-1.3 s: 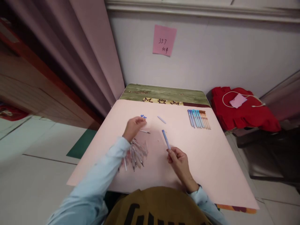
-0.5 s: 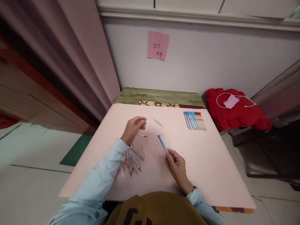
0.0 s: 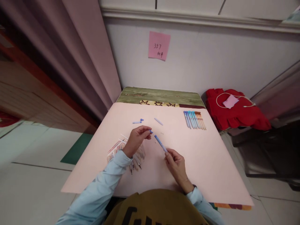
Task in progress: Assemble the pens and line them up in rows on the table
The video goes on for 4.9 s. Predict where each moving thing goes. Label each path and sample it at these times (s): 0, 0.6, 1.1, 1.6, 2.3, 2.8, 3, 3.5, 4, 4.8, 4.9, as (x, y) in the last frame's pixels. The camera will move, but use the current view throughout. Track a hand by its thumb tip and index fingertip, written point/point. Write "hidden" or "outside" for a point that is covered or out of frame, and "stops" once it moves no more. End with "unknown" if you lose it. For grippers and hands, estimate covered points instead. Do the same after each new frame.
blue pen: (161, 144) (159, 144) (160, 145) (163, 142) (182, 122) (182, 116) (182, 116) (183, 119) stops
small blue pen top: (151, 132) (152, 134) (154, 136) (159, 133) (182, 114) stops
left hand: (152, 131)/(152, 130) (153, 133)/(155, 132) (155, 135)/(156, 133) (161, 132)/(161, 131) (170, 156)/(171, 155) (170, 160)/(172, 161) (169, 160)/(172, 161) (170, 160)/(172, 162) (169, 161)/(172, 163) (169, 163)/(172, 164) (169, 163)/(171, 164)
right hand: (166, 153)/(163, 151) (165, 154)/(163, 152) (165, 155)/(166, 156) (169, 152)/(169, 153) (186, 131)/(186, 132) (185, 123)/(185, 124) (185, 122)/(185, 123) (184, 122)/(185, 123) (166, 127)/(165, 129) (168, 130)/(168, 131) (168, 130)/(167, 131)

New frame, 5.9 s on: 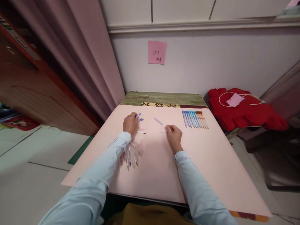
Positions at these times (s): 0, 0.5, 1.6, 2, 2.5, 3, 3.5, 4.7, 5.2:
blue upper pen barrel: (138, 116) (154, 128) (154, 143) (157, 144) (163, 149) (153, 144) (161, 149) (162, 155) (156, 155)
pale lavender lower pen barrel: (158, 121) (158, 121) (173, 124) (170, 129) (167, 130) (168, 130) (167, 129) stops
left hand: (138, 118)/(139, 119) (157, 131)/(155, 131) (157, 147)/(156, 144) (161, 149)/(159, 149) (164, 153)/(164, 151) (156, 147)/(150, 139) (163, 153)/(161, 145) (162, 162)/(160, 150) (154, 163)/(149, 151)
right hand: (168, 127)/(167, 128) (167, 127)/(166, 128) (177, 128)/(177, 126) (175, 129)/(174, 129) (172, 133)/(171, 131) (172, 134)/(171, 132) (172, 132)/(171, 132) (149, 139)/(148, 139) (132, 139)/(132, 141)

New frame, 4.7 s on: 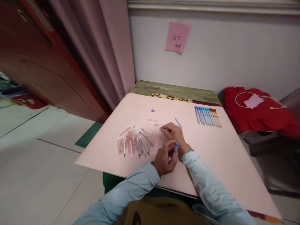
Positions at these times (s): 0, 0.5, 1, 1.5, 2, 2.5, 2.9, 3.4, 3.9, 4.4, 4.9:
blue upper pen barrel: (176, 147) (169, 146) (173, 140) (178, 134) (175, 119) (175, 119) (175, 119) (178, 121) (178, 121) (164, 113) (162, 114)
left hand: (177, 154)/(176, 141) (168, 154)/(165, 142) unknown
right hand: (162, 129)/(161, 130) (144, 128)/(143, 130) (142, 128)/(141, 129) (179, 123)/(180, 124) (186, 123)/(186, 126) (185, 119)/(182, 121) (184, 121)/(184, 120) (182, 122)/(183, 121) (180, 123)/(182, 122) (185, 122)/(185, 121) (175, 126)/(173, 126)

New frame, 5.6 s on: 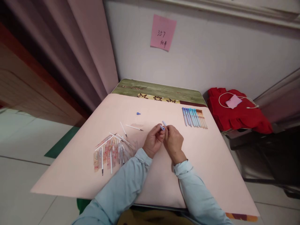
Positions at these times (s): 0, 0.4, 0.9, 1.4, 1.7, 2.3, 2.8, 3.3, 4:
blue upper pen barrel: (162, 128) (161, 127) (160, 126) (162, 128) (163, 128) (156, 123) (155, 123) (163, 126) (165, 128)
left hand: (161, 126)/(162, 126) (160, 126)/(159, 126) (159, 125)/(159, 124) (160, 125)/(160, 124) (162, 126)/(161, 124) (155, 123)/(156, 122) (153, 123)/(155, 120) (160, 127)/(161, 124) (162, 128)/(163, 126)
right hand: (167, 129)/(166, 131) (172, 129)/(171, 128) (171, 130)/(169, 129) (168, 131)/(165, 130) (168, 131)/(166, 131) (171, 128)/(169, 130) (158, 139)/(156, 141) (173, 128)/(174, 128) (170, 129)/(167, 127)

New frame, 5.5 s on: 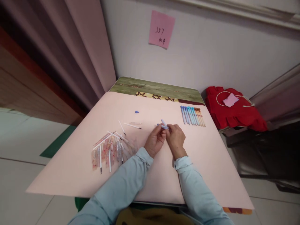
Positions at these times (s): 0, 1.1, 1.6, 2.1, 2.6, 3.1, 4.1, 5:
blue upper pen barrel: (163, 127) (164, 126) (167, 130) (170, 135) (162, 127) (159, 125) (154, 121) (161, 124)
pale lavender lower pen barrel: (164, 122) (164, 122) (164, 122) (164, 122) hidden hidden (173, 127) (172, 127)
white pen refill: (133, 126) (133, 126) (133, 126) (159, 122) (160, 126) (159, 125) (154, 121) (164, 117)

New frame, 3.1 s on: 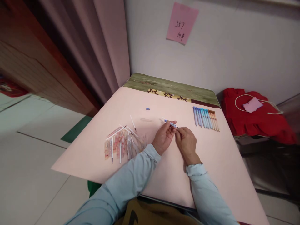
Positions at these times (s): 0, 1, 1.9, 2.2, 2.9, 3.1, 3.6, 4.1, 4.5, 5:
blue upper pen barrel: (171, 124) (166, 119) (173, 123) (165, 120) (169, 122) stops
pale lavender lower pen barrel: hidden (181, 128) (182, 127) (188, 125) (186, 131) (184, 131) (183, 132) stops
white pen refill: (170, 124) (165, 119) (177, 116) (183, 120) hidden hidden hidden hidden hidden hidden
left hand: (169, 121)/(172, 123) (165, 117)/(167, 118) (173, 121)/(176, 120) (163, 118)/(166, 120) (170, 120)/(171, 122) (171, 120)/(171, 122) stops
right hand: (177, 131)/(176, 130) (188, 131)/(186, 129) (182, 130)/(181, 130) (189, 128)/(188, 127) (185, 132)/(183, 129) (183, 131)/(184, 129) (182, 132)/(182, 130) (182, 132)/(182, 130) (182, 131)/(181, 130) (181, 130)/(180, 132)

